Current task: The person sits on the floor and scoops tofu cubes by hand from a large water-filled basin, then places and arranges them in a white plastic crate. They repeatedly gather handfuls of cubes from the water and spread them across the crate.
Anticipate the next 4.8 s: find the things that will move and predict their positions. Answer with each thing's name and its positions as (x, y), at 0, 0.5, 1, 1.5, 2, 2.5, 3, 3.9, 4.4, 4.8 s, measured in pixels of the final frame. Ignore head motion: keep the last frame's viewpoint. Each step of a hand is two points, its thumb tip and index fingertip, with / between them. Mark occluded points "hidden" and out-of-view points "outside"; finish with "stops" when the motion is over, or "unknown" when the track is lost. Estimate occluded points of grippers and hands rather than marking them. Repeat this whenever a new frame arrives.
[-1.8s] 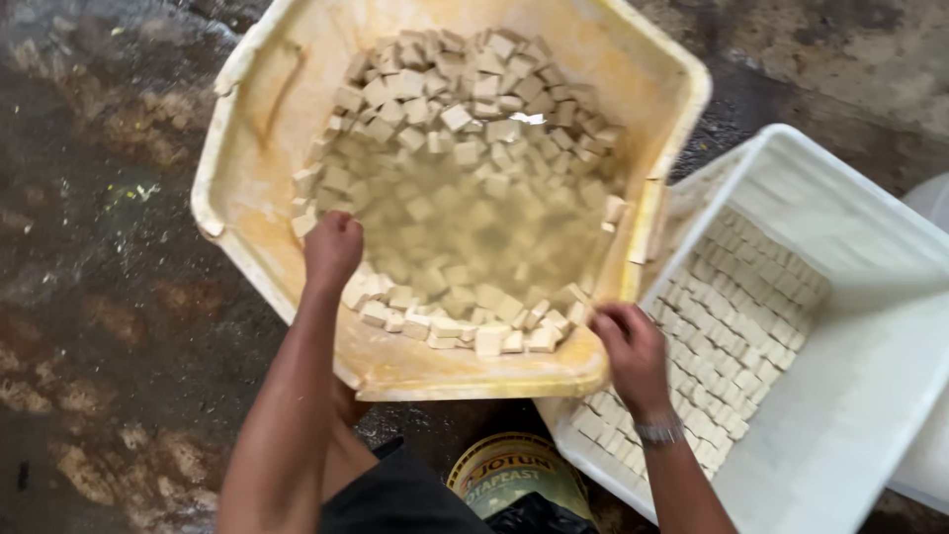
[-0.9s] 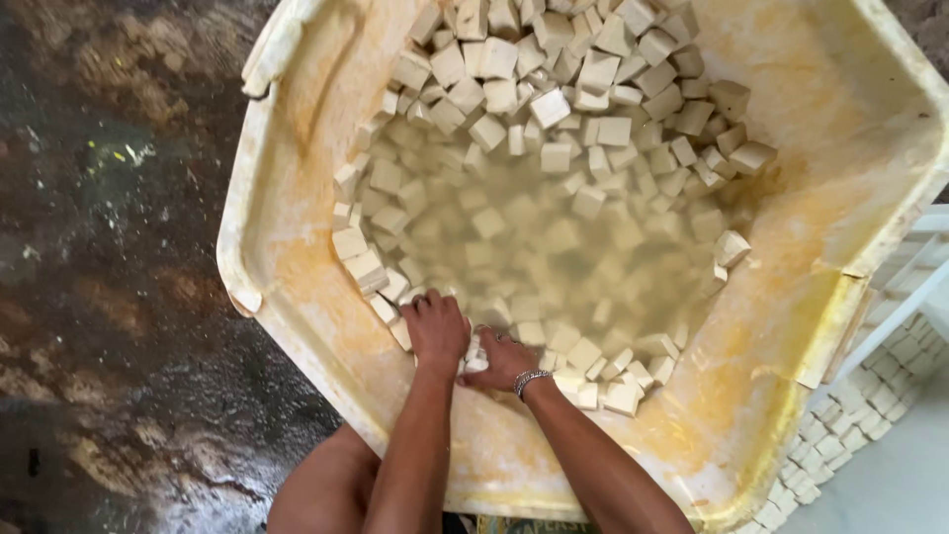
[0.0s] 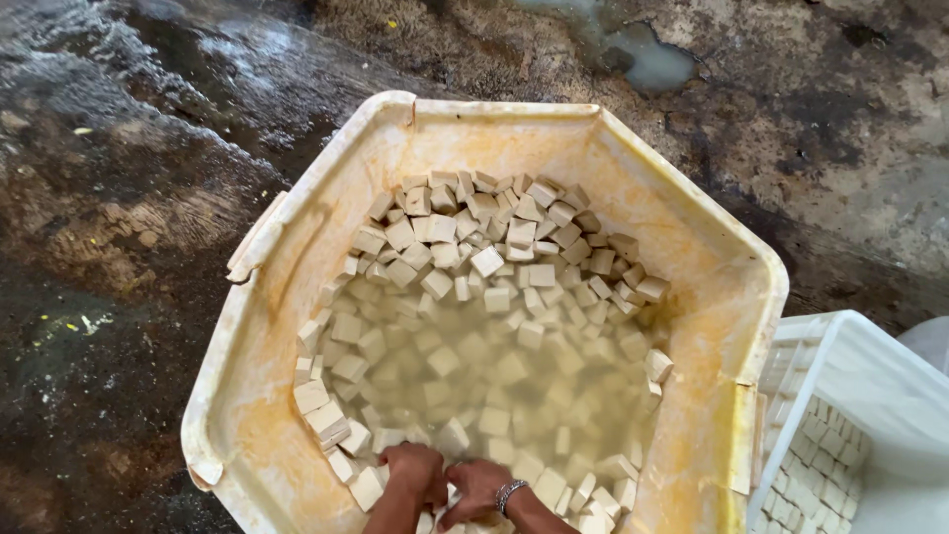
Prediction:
handful of white tofu cubes: (445, 492) (441, 492) (436, 474) (437, 480) (459, 482) (517, 442) outside hidden hidden hidden
left hand: (429, 511)/(427, 481) (418, 498)/(419, 475) (438, 457)/(428, 444) (456, 441)/(445, 422) (452, 439)/(445, 446) (497, 410)/(502, 403) outside (448, 360)/(446, 355) (438, 354)/(394, 339) (408, 347)/(376, 355)
right hand: outside/(449, 492) (437, 529)/(448, 495) (431, 527)/(447, 485) outside/(434, 483) (466, 440)/(448, 454) (549, 417)/(508, 400) outside (779, 381)/(781, 374) (579, 387)/(584, 399) (572, 393)/(585, 401)

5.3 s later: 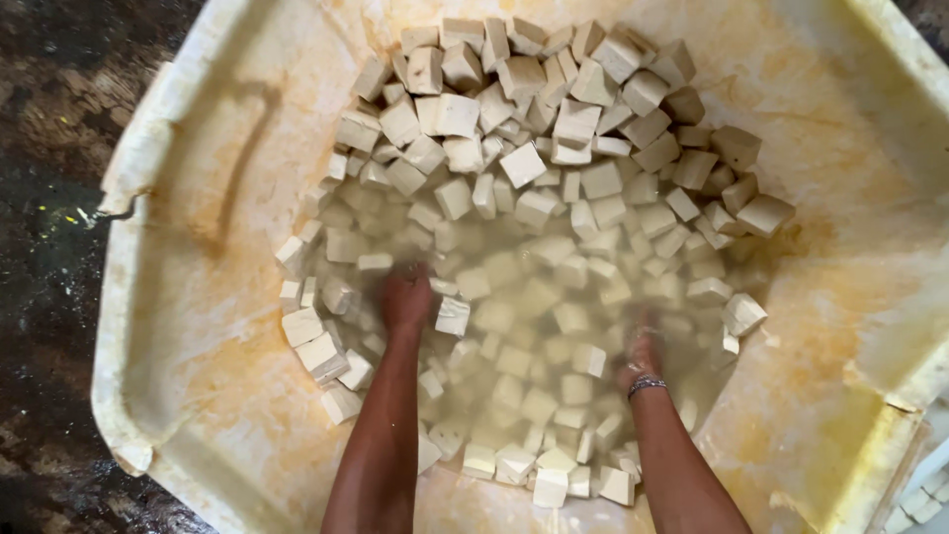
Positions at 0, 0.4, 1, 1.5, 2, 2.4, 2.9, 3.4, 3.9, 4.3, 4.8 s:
handful of white tofu cubes: hidden (521, 330) (520, 331) (523, 333) (526, 335) (527, 343) (529, 348) (539, 346) (572, 360) outside outside
left hand: (430, 254)/(416, 267) (433, 254)/(419, 254) (441, 250)/(450, 260) (456, 253)/(467, 264) (479, 271)/(484, 249) (484, 279)/(490, 270) (507, 287)/(518, 293) (522, 282)/(539, 298) (566, 235)/(584, 252) outside (913, 496)/(890, 496)
right hand: (639, 296)/(625, 305) (642, 295)/(627, 300) (620, 291)/(606, 290) (621, 284)/(612, 278) (625, 284)/(615, 281) (613, 292)/(599, 292) (603, 279)/(581, 283) (613, 286)/(571, 286) (678, 333)/(616, 307) outside outside/(844, 506)

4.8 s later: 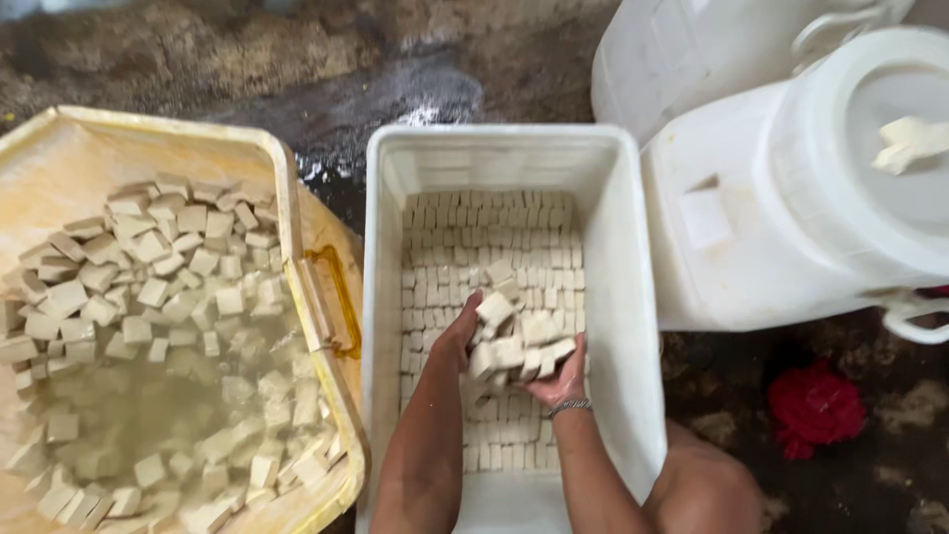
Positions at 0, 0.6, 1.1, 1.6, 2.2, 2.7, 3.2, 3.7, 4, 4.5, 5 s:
handful of white tofu cubes: (516, 341) (534, 311) stops
left hand: (496, 282)/(516, 291) (266, 267)/(290, 254) (176, 402)/(129, 413) (215, 383)/(216, 395) (244, 369)/(264, 376) (254, 374)/(285, 385) (261, 380)/(293, 386) (258, 384)/(285, 401) (270, 378)/(295, 397) (264, 378)/(288, 390) (246, 368)/(283, 374)
right hand: (584, 324)/(535, 318) (356, 270)/(351, 263) (341, 334)/(357, 324) (347, 346)/(342, 332) (347, 348)/(352, 339) (352, 343)/(359, 341) (354, 348)/(361, 350) (343, 345)/(349, 348) (344, 348)/(349, 354) (332, 353)/(335, 362) (327, 351)/(329, 363)

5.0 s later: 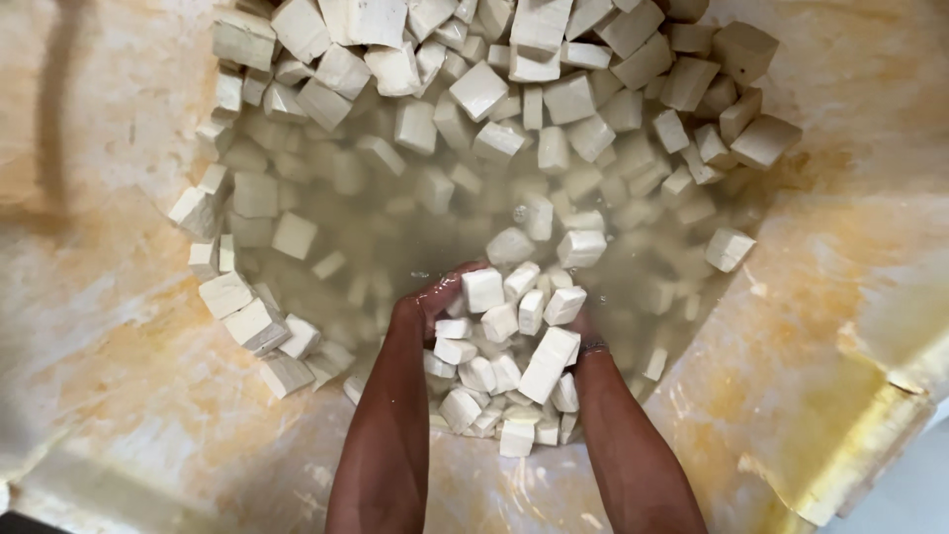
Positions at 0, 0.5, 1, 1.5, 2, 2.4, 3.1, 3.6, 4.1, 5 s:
handful of white tofu cubes: (507, 329) (526, 313) outside (757, 484) (797, 464) (797, 464) hidden hidden hidden hidden
left hand: (493, 253)/(502, 267) (530, 249)/(541, 275) outside (806, 451)/(760, 453) outside/(932, 472) (483, 270)/(463, 251) (472, 271)/(447, 263) (500, 290)/(468, 284) (515, 265)/(512, 251) (516, 277)/(512, 274)
right hand: (551, 266)/(532, 270) (597, 257)/(549, 254) outside (835, 459)/(775, 425) outside (629, 282)/(632, 301) (635, 305)/(624, 314) (608, 308)/(596, 317) (618, 294)/(614, 297) (602, 277)/(577, 272)

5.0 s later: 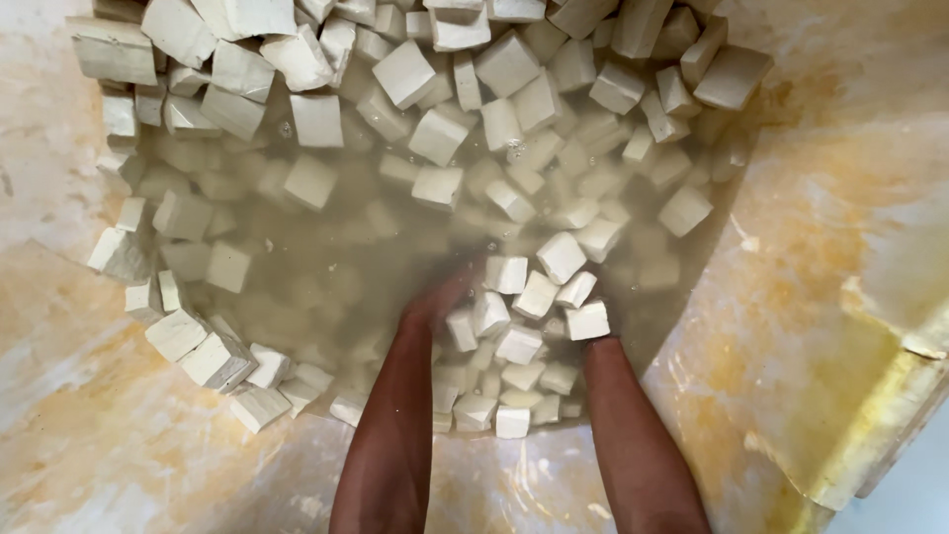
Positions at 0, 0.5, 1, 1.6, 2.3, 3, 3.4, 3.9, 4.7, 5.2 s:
handful of white tofu cubes: (526, 304) (517, 310) (515, 320) (738, 350) (828, 395) (881, 400) stops
handful of white tofu cubes: hidden hidden hidden hidden hidden hidden (508, 214) (508, 214) (520, 223) (530, 235)
left hand: (494, 257)/(492, 253) (476, 263)/(480, 272) (505, 259)/(515, 271) (912, 287)/(795, 284) (871, 353)/(848, 373) (362, 214)/(356, 211) (387, 201)/(359, 218) (402, 190)/(407, 209) (436, 162)/(454, 167) (449, 167)/(465, 173)
right hand: (585, 243)/(561, 240) (586, 244)/(555, 242) (590, 241)/(532, 239) (936, 345)/(849, 319) (879, 439)/(808, 386) (676, 192)/(683, 183) (656, 188)/(649, 214) (663, 181)/(661, 197) (641, 163)/(617, 149) (640, 167)/(603, 156)

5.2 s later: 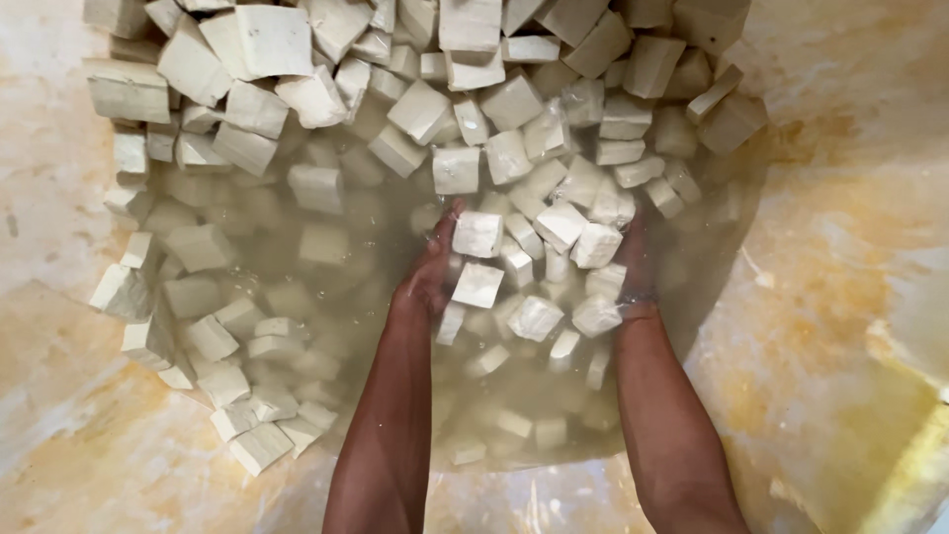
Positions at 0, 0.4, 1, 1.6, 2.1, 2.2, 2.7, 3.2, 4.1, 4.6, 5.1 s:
handful of white tofu cubes: (537, 264) (535, 270) (552, 257) (546, 346) outside outside (819, 414) (922, 523) hidden hidden hidden
handful of white tofu cubes: hidden hidden hidden hidden hidden hidden hidden hidden (544, 337) (526, 341) (526, 356)
left hand: (455, 196)/(469, 200) (469, 203)/(478, 197) (496, 187)/(528, 198) (521, 268)/(525, 244) outside outside (808, 375)/(785, 358) (548, 261)/(543, 238) (479, 286)/(448, 283) (488, 272)/(488, 281) (508, 273)/(506, 287)
right hand: (644, 195)/(606, 183) (629, 211)/(595, 195) (624, 185)/(580, 170) (622, 262)/(553, 246) outside outside (907, 398)/(852, 361) (727, 246)/(709, 257) (604, 266)/(603, 258) (598, 262)/(583, 257) (570, 263)/(548, 263)

